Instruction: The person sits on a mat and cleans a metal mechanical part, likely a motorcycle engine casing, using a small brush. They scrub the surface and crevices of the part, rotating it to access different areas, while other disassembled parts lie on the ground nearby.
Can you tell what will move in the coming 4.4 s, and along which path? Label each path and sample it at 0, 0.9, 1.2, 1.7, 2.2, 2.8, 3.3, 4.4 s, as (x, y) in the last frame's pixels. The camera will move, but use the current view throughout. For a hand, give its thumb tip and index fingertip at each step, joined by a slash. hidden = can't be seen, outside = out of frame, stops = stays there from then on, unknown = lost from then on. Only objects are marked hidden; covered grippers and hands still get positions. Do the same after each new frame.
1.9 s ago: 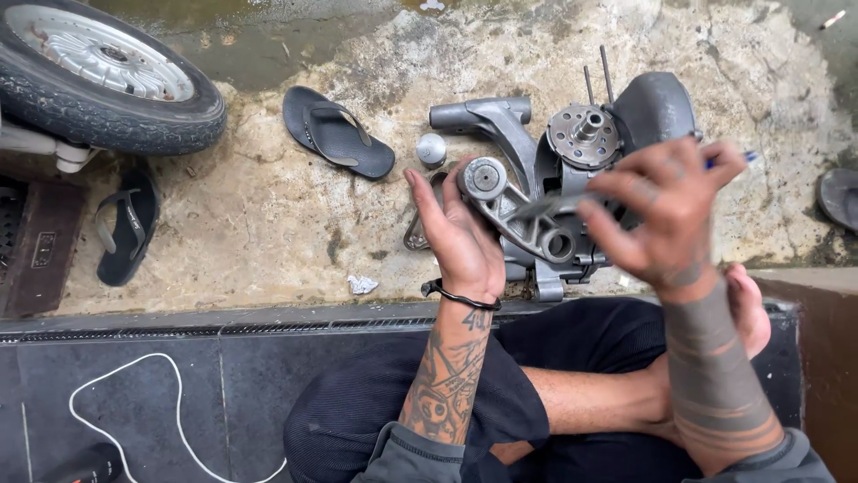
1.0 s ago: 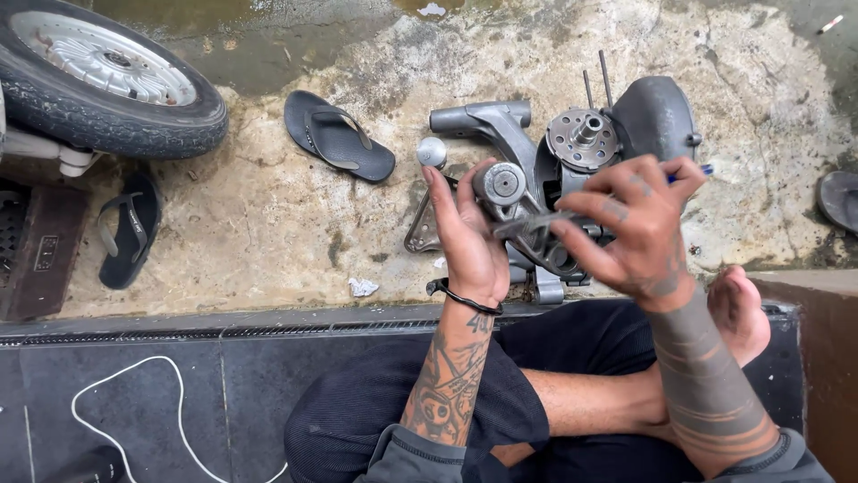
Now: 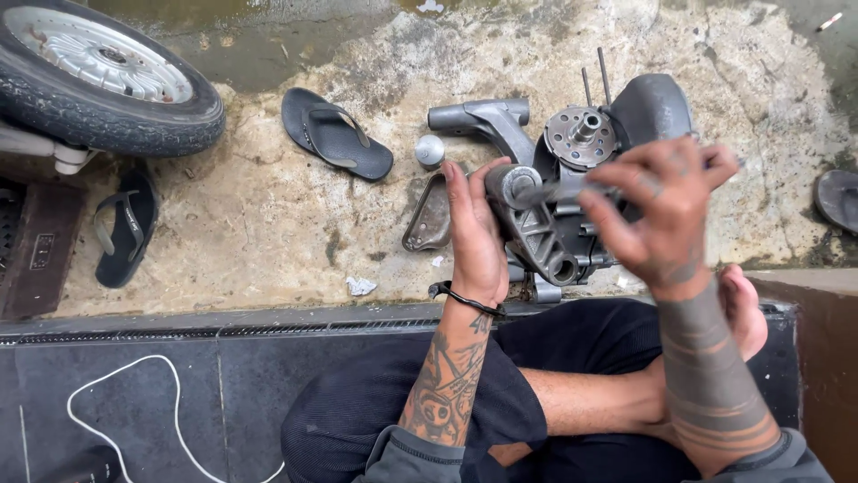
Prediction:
left hand: (445, 171)/(509, 160) (455, 172)/(518, 164) stops
right hand: (582, 192)/(592, 174) (577, 199)/(588, 179) (585, 189)/(596, 173) (567, 205)/(573, 191) (571, 211)/(574, 196) (575, 206)/(577, 192) (577, 199)/(575, 192) (583, 200)/(590, 185)

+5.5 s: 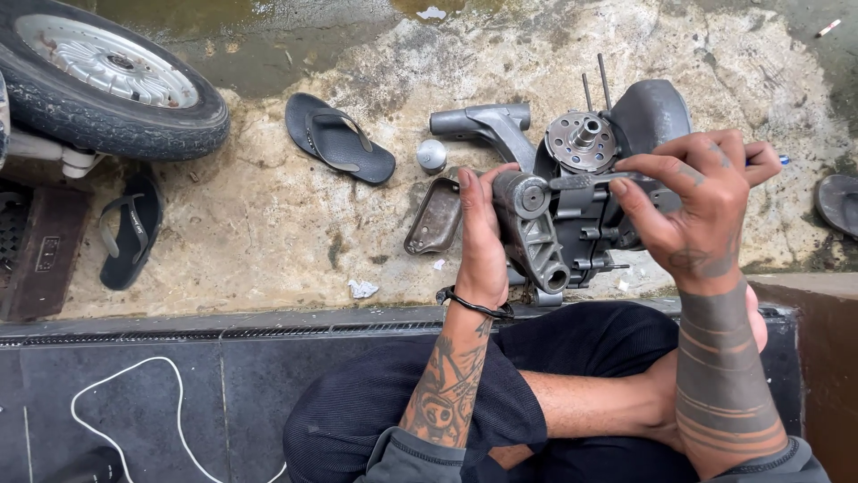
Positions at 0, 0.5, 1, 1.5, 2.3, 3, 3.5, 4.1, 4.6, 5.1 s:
grey metal suspension link with axle shaft: (531, 228) (534, 233) (534, 227) (526, 226) (503, 216) (488, 213) (480, 212) (460, 217) (470, 221) (477, 222)
toothbrush with blue handle end: (657, 173) (606, 200) (618, 195) (643, 179) (636, 186) (587, 220) (623, 198) (628, 207) (615, 204) (619, 199)
left hand: (458, 179)/(517, 167) (455, 179)/(521, 172) (465, 182)/(518, 167) (447, 179)/(507, 162) (411, 184)/(471, 162) (390, 195)/(446, 166) (382, 194)/(434, 171) (375, 192)/(415, 178) (404, 184)/(437, 170) (408, 182)/(450, 171)
right hand: (610, 182)/(620, 169) (560, 212)/(569, 195) (572, 207)/(576, 192) (594, 190)/(605, 176) (585, 197)/(593, 181) (541, 238)/(549, 225) (577, 219)/(581, 203) (584, 222)/(590, 215) (554, 225)/(569, 206) (560, 215)/(571, 200)

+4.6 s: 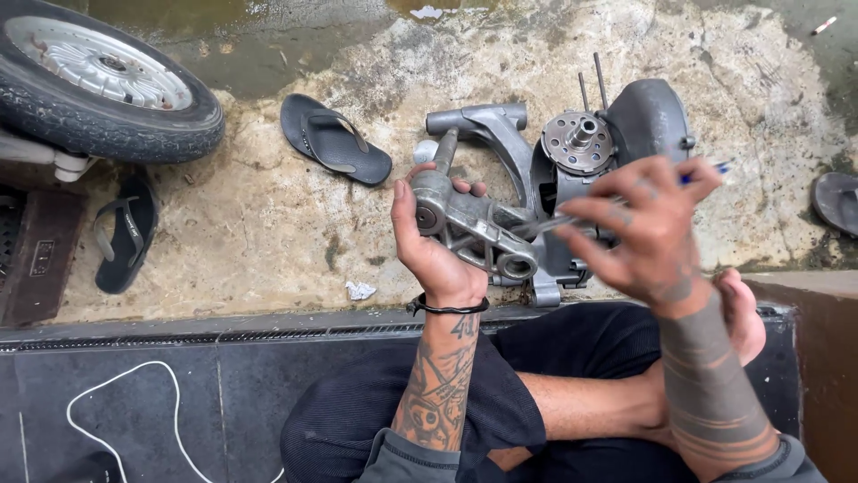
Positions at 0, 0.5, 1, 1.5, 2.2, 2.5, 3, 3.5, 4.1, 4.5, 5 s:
grey metal suspension link with axle shaft: (465, 224) (472, 226) (464, 225) (436, 225) (446, 224) (448, 224) (453, 225) (463, 228) (498, 235) (535, 244) (542, 259)
toothbrush with blue handle end: (611, 207) (615, 201) (610, 210) (626, 200) (609, 207) (608, 209) (607, 212) (644, 179) (635, 198) (631, 200) (663, 177)
left hand: (398, 187)/(431, 173) (402, 186)/(445, 174) (393, 192)/(428, 176) (361, 221)/(388, 190) (374, 219)/(401, 182) (379, 218)/(404, 182) (384, 212)/(411, 182) (386, 219)/(423, 182) (427, 222)/(485, 144) (504, 246)/(563, 163) (525, 257)/(544, 148)
right hand: (550, 228)/(565, 208) (556, 218)/(567, 202) (546, 228)/(553, 216) (567, 217)/(576, 199) (548, 222)/(553, 211) (543, 221)/(550, 212) (542, 227)/(545, 219) (618, 185)/(621, 174) (616, 208)/(605, 196) (594, 210)/(600, 200) (643, 182)/(644, 172)

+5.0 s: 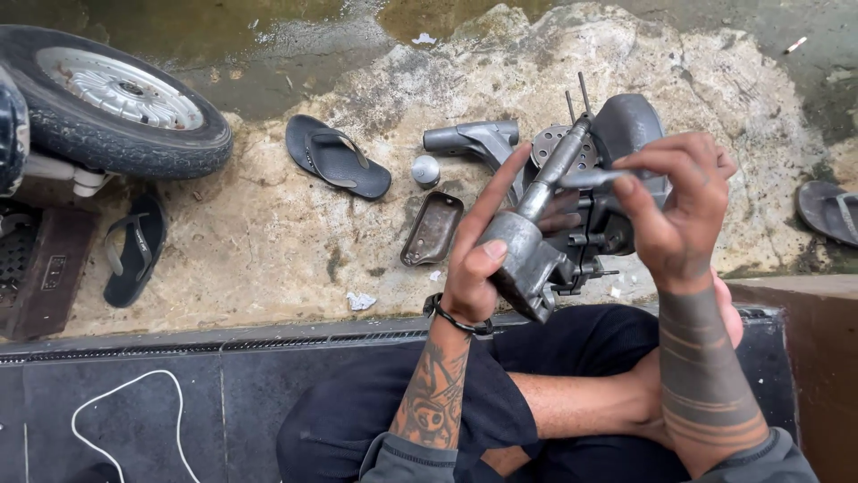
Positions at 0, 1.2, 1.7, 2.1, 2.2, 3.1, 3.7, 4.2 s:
grey metal suspension link with axle shaft: (526, 248) (490, 351) (468, 339) (473, 343) (477, 346) (464, 355) (465, 366) (452, 354)
toothbrush with blue handle end: (637, 173) (561, 281) (558, 276) (541, 310) (535, 317) (506, 366) (496, 370) (536, 367)
left hand: (508, 244)/(525, 148) (500, 379)/(504, 300) (464, 335)/(474, 284) (484, 360)/(495, 301) (487, 363)/(495, 301) (490, 371)/(468, 320) (485, 402)/(465, 345) (453, 376)/(459, 329)
right hand: (619, 178)/(620, 170) (555, 278)/(558, 270) (555, 271)/(553, 268) (525, 301)/(529, 299) (521, 306)/(521, 305) (502, 365)/(504, 359) (496, 390)/(487, 356) (537, 389)/(531, 351)

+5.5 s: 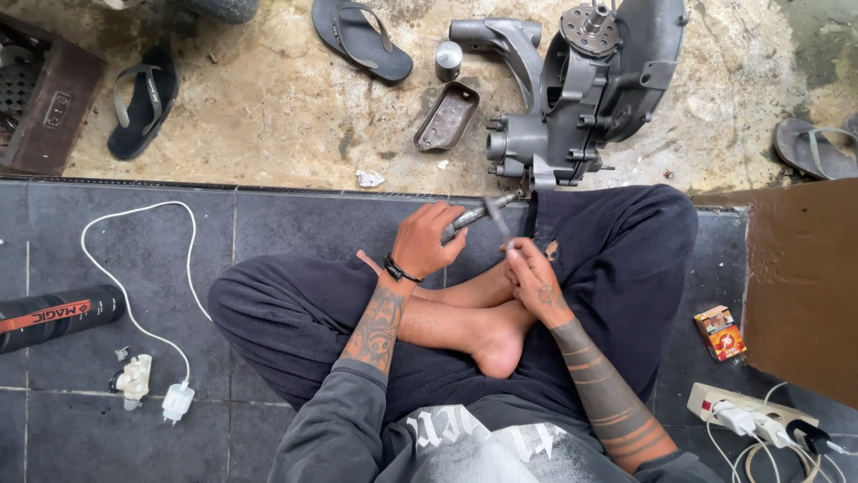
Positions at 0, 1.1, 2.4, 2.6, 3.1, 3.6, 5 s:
grey metal suspension link with axle shaft: (454, 225) (456, 226) (454, 231) (454, 229) (451, 230) (452, 227) (479, 223)
toothbrush with blue handle end: (511, 246) (506, 251) (501, 264) (493, 243) (490, 246) (526, 234) (537, 252)
left hand: (466, 228)/(463, 213) (466, 227)/(463, 213) (465, 231)/(464, 217) (465, 228)/(462, 214) (465, 229)/(462, 217) (465, 228)/(462, 214) (487, 236)/(481, 217)
right hand: (513, 250)/(500, 248) (508, 256)/(494, 257) (503, 273)/(495, 263) (497, 251)/(487, 244) (495, 254)/(483, 247) (529, 243)/(515, 238) (537, 262)/(522, 257)

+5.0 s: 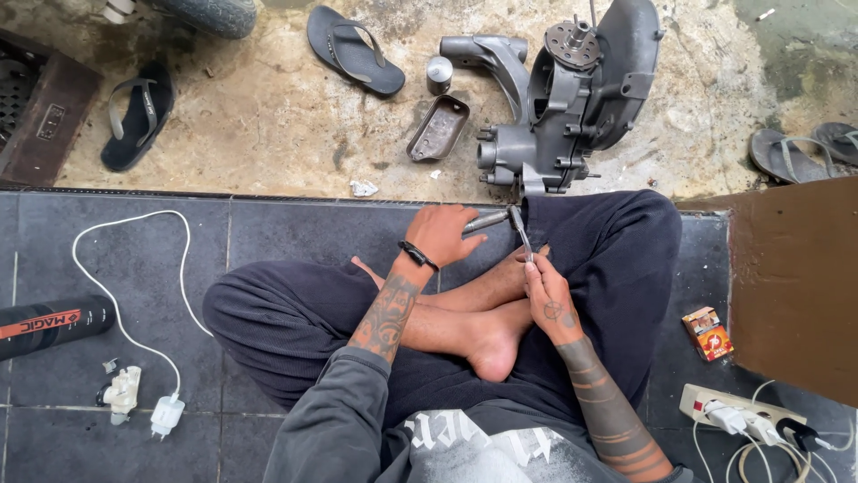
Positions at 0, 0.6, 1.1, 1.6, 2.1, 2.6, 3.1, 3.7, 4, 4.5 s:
grey metal suspension link with axle shaft: (472, 225) (445, 223) (458, 225) stops
toothbrush with blue handle end: (528, 252) (503, 251) (502, 243) (496, 228) (498, 228) (496, 229) (497, 233) (498, 234) (504, 256) (507, 259)
left hand: (480, 238)/(473, 220) (448, 232)/(451, 214) (458, 233)/(461, 217) (455, 229)/(458, 213) stops
right hand: (528, 261)/(514, 258) (510, 269)/(504, 233) (508, 264)/(501, 230) (503, 244)/(495, 208) (504, 243)/(497, 209) (507, 239)/(498, 205) (503, 249)/(495, 216) (503, 247)/(494, 214) (508, 270)/(498, 238) (512, 274)/(503, 240)

